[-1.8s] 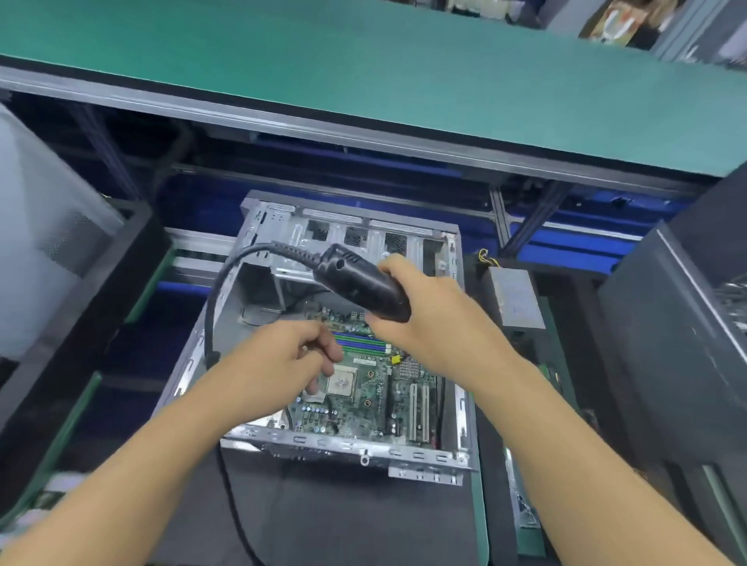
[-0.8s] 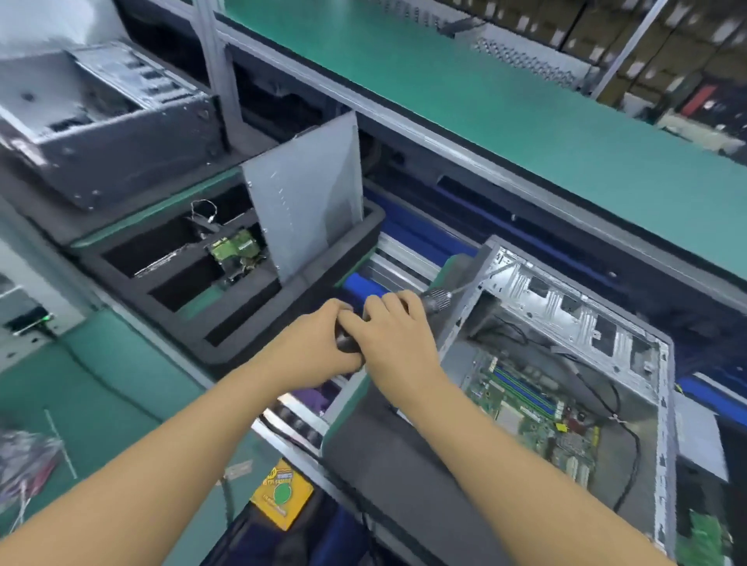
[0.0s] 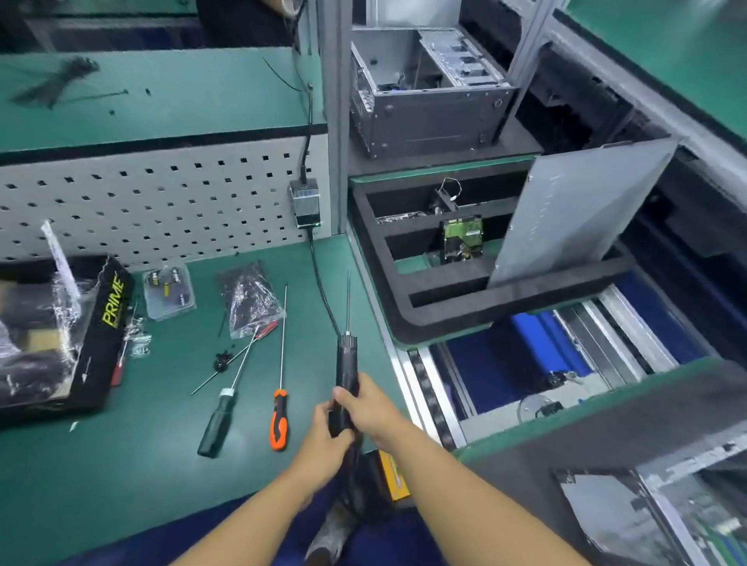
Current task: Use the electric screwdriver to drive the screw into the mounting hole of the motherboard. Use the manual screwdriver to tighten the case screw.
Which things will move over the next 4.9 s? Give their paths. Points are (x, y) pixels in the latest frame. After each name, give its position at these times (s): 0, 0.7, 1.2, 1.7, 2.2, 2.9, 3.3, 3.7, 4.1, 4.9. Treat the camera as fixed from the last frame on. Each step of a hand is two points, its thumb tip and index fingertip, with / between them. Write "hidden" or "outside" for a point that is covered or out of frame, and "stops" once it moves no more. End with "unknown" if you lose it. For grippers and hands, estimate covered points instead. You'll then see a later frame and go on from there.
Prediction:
black corded electric screwdriver: (345, 376) (331, 372) (335, 347) (335, 347) hidden hidden hidden hidden hidden hidden
long orange-handled screwdriver: (280, 399) (265, 383) (309, 379) (572, 365) outside hidden hidden hidden hidden hidden
left hand: (349, 431)/(341, 407) (285, 402)/(263, 389) (313, 391)/(310, 373) (531, 315)/(546, 324) outside outside outside outside outside outside
right hand: (336, 391)/(341, 390) (323, 366)/(341, 354) (309, 378)/(311, 376) (544, 375)/(547, 358) outside unknown

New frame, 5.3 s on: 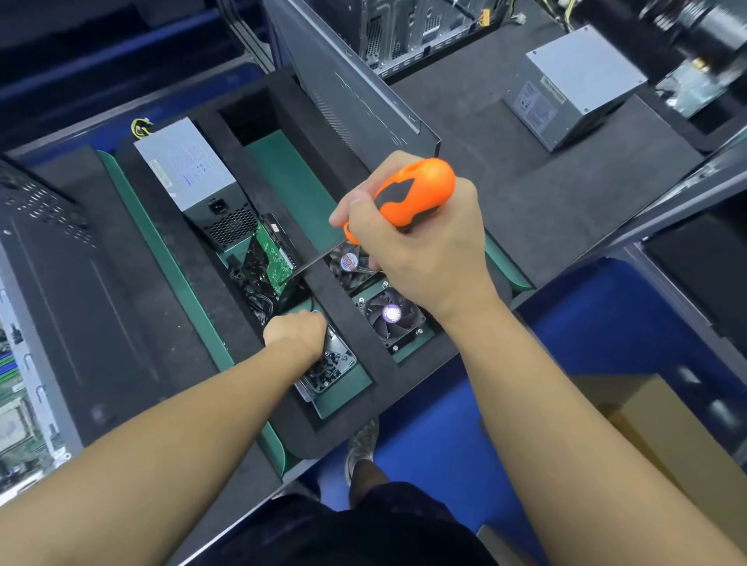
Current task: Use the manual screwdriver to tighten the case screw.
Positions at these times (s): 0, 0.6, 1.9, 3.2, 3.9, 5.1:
left hand: (305, 342)/(308, 330) (299, 335)/(307, 327) (306, 344)/(308, 335) outside outside outside

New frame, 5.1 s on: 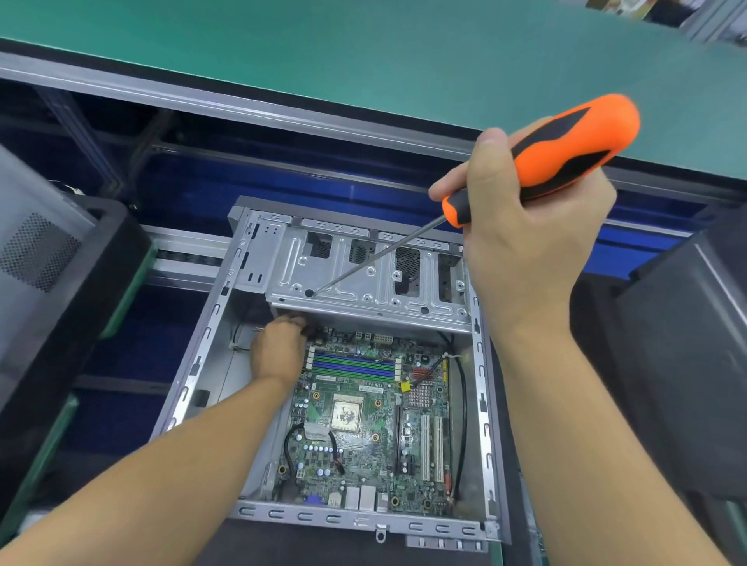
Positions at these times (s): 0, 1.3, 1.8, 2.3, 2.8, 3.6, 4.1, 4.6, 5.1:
long orange-handled screwdriver: (473, 203) (482, 211) (431, 198) (331, 211) (335, 217) (314, 223) (312, 227) (313, 233) (304, 228)
right hand: (481, 139)/(482, 182) (489, 150)/(480, 203) (436, 145)/(430, 192) (310, 175)/(345, 209) (310, 193)/(346, 217) (294, 198)/(320, 217) (291, 200)/(323, 218) (287, 205)/(318, 217) (265, 195)/(310, 217)

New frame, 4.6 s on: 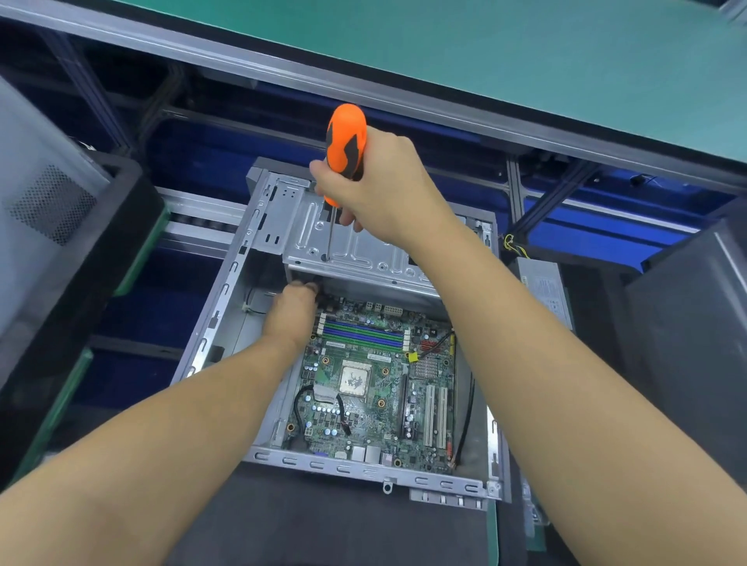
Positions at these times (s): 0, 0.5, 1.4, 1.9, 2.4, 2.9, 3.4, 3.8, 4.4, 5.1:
long orange-handled screwdriver: (336, 191) (328, 185) (331, 191) (327, 186) (325, 190) (327, 187) (319, 193) (321, 191) (325, 189) (325, 186)
left hand: (301, 302)/(309, 296) (294, 305)/(308, 295) (297, 305)/(313, 291) (297, 320)/(298, 332) (305, 317)/(308, 324) (305, 317)/(315, 313) (306, 315)/(315, 311) (304, 310)/(316, 299) (305, 312)/(314, 307) (303, 312)/(313, 305)
right hand: (313, 161)/(342, 176) (292, 149)/(335, 174) (285, 130)/(341, 138) (298, 111)/(318, 120) (296, 123)/(331, 124) (310, 124)/(333, 137) (312, 132)/(324, 131) (308, 131)/(320, 124) (286, 115)/(327, 129) (293, 119)/(327, 120)

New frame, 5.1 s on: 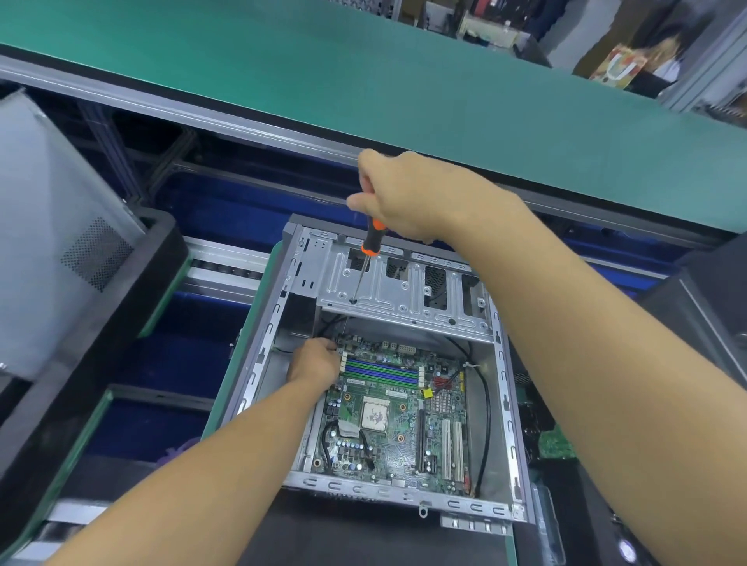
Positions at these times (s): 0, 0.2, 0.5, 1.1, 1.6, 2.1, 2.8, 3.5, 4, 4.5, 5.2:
long orange-handled screwdriver: (372, 243) (373, 243) (375, 246) (377, 244) (369, 244) (376, 248) (377, 248) (379, 246) (376, 246) (391, 236) (550, 232)
left hand: (325, 351)/(333, 344) (325, 349)/(332, 343) (328, 350)/(332, 339) (327, 349)/(333, 339) (331, 355)/(328, 345) (327, 351)/(332, 343) (327, 350)/(331, 344) (314, 357)/(328, 360) (338, 387)/(332, 374) (336, 376)/(329, 375) (363, 342)/(375, 332)
right hand: (352, 193)/(375, 193) (361, 197)/(376, 192) (352, 190)/(378, 191) (365, 197)/(379, 192) (355, 199)/(377, 197) (359, 212)/(394, 216) (380, 212)/(366, 203) (360, 210)/(393, 206) (355, 214)/(368, 202) (371, 199)/(381, 178) (583, 188)/(589, 213)

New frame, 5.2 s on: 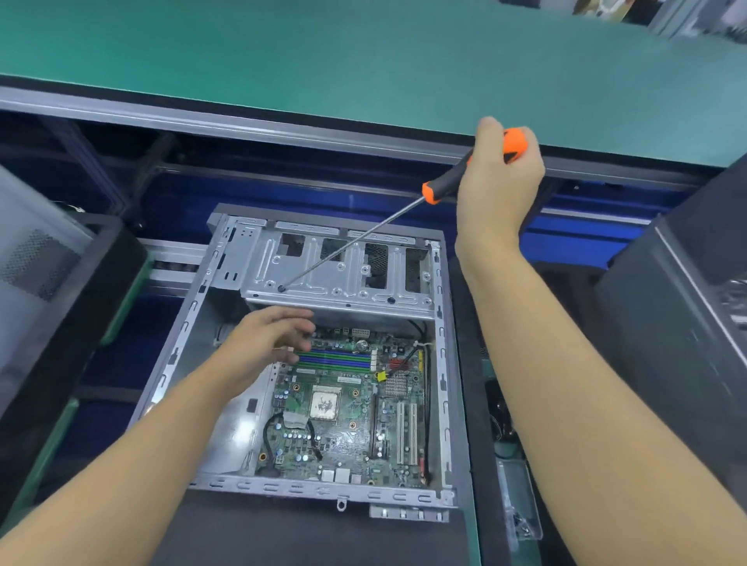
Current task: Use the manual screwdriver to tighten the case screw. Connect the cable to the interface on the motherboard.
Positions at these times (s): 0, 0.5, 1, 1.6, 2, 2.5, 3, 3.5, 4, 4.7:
long orange-handled screwdriver: (439, 189) (415, 244) (113, 472) outside outside outside hidden hidden hidden hidden
left hand: (298, 331)/(310, 319) (256, 301)/(278, 291) (78, 365)/(103, 365) outside outside outside outside (337, 391)/(340, 383) (339, 382)/(344, 346) (281, 362)/(287, 360)
right hand: (485, 133)/(491, 161) (461, 204)/(462, 229) (141, 476)/(144, 460) outside outside outside outside (392, 452)/(390, 449) (428, 478)/(429, 487) (411, 394)/(407, 364)

